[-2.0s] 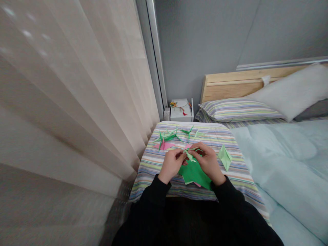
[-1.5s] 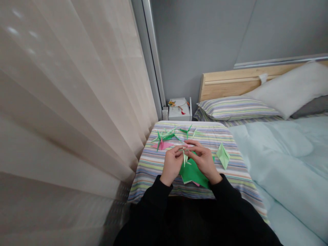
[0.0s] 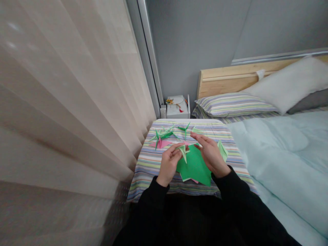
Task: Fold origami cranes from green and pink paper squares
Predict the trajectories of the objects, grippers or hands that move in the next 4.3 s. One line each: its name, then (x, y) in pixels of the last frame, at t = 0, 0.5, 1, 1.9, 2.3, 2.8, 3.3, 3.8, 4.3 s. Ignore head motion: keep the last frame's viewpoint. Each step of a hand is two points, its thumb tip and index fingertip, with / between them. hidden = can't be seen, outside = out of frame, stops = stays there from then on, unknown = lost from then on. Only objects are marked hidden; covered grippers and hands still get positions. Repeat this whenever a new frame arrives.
light green origami crane: (183, 152) (185, 151) (186, 154) (186, 154) (191, 160) (196, 165) (189, 157) (189, 153) (188, 155)
left hand: (184, 151)/(185, 145) (184, 154)/(185, 144) (184, 158)/(187, 147) (187, 154)/(181, 161) (193, 162)/(182, 169) (197, 161)/(192, 173) (189, 153)/(183, 162) (182, 145)/(183, 149) (188, 151)/(185, 154)
right hand: (194, 136)/(190, 138) (182, 150)/(182, 158) (183, 153)/(184, 161) (187, 158)/(191, 166) (191, 167)/(196, 174) (195, 166)/(197, 174) (191, 157)/(193, 166) (190, 152)/(194, 162) (193, 146)/(189, 161)

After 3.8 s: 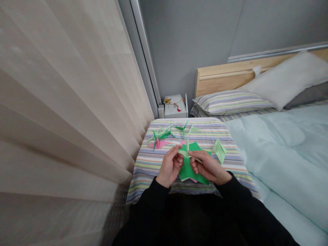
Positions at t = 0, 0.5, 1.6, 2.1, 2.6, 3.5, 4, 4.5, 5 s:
light green origami crane: (187, 153) (185, 155) (178, 132) (172, 130) (175, 132) (177, 130) stops
light green diamond-shaped folded paper: (219, 150) (219, 150) (219, 150) (219, 150) (219, 150) (219, 150) (219, 150) (216, 143) (216, 135)
dark green origami crane: (182, 128) (182, 128) (182, 128) (182, 128) (182, 128) (185, 128) (191, 129) stops
stack of green paper squares: (189, 169) (189, 169) (189, 169) (189, 169) (189, 169) (189, 169) (189, 169) (196, 159) (195, 156)
left hand: (179, 145)/(181, 149) (186, 151)/(183, 154) (176, 131)/(176, 131) (171, 129)/(171, 129) (172, 129)/(174, 123) (174, 126)/(177, 125) (192, 154)/(193, 147) (195, 180)/(199, 155) (195, 178)/(196, 154)
right hand: (187, 152)/(192, 162) (190, 146)/(187, 160) (198, 146)/(198, 156) (198, 146)/(198, 156) (194, 141)/(195, 150) (183, 126)/(184, 125) (204, 136)/(203, 130) (216, 146)/(213, 142) (203, 147)/(201, 141)

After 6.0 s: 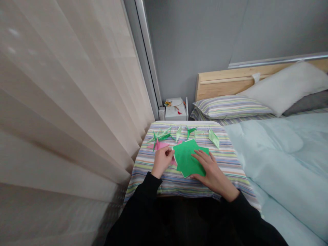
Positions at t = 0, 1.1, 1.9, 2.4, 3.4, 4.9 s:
stack of green paper squares: (190, 158) (204, 157) (205, 155) (206, 155) (189, 169) (189, 169)
pink paper square: (174, 160) (183, 157) (183, 158) (183, 158) (190, 148) (187, 145)
left hand: (174, 151)/(173, 155) (175, 159)/(173, 160) (171, 156)/(171, 160) (172, 158)/(173, 160) (174, 145)/(173, 146) (174, 141)/(179, 141)
right hand: (191, 174)/(191, 155) (194, 159)/(192, 161) (195, 158)/(194, 162) (195, 159)/(195, 163) (197, 144)/(196, 140) (195, 147)/(195, 144)

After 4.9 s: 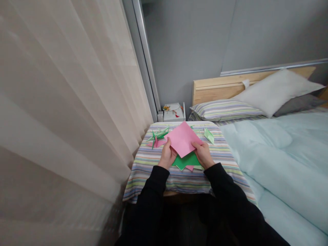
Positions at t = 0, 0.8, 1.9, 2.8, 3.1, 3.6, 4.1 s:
pink paper square: (183, 139) (192, 137) (186, 144) (184, 142) (185, 143) (185, 143) (188, 145)
left hand: (172, 137)/(177, 137) (181, 142)/(183, 144) (188, 144)/(183, 145) (182, 137)/(179, 143) (181, 137)/(180, 143) (182, 137)/(180, 141) (183, 140)/(183, 136)
right hand: (190, 141)/(191, 140) (200, 132)/(196, 132) (187, 141)/(186, 140) (187, 141)/(188, 141) (187, 141)/(188, 141) (186, 141)/(188, 141) (193, 136)/(195, 137)

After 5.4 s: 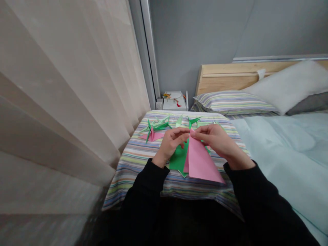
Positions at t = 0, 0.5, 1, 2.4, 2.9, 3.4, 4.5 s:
pink paper square: (200, 162) (198, 165) (197, 167) (196, 165) (188, 149) (199, 139) (199, 138)
left hand: (189, 135)/(191, 132) (190, 134)/(188, 136) (189, 134)/(184, 139) (186, 133)/(186, 136) (174, 125)/(172, 130) (189, 134)/(183, 128) (190, 136)/(188, 128)
right hand: (190, 133)/(195, 140) (185, 137)/(188, 144) (184, 141)/(188, 147) (185, 138)/(187, 144) (190, 148)/(198, 154) (197, 144)/(198, 144) (204, 138)/(204, 144)

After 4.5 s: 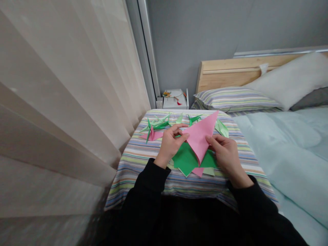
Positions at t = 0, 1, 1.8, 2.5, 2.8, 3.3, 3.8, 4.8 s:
pink paper square: (200, 136) (192, 140) (196, 134) (203, 141) (206, 153) (197, 165) stops
left hand: (191, 135)/(189, 126) (190, 132)/(188, 136) (187, 129)/(188, 122) (195, 137)/(194, 128) (191, 134)/(195, 131) (194, 136)/(191, 138) (193, 133)/(188, 138) (191, 134)/(188, 137)
right hand: (205, 136)/(205, 142) (194, 142)/(192, 139) (197, 133)/(198, 134) (205, 122)/(206, 124) (197, 133)/(200, 137) (185, 145)/(186, 147) (183, 149)/(189, 151) (184, 142)/(188, 148)

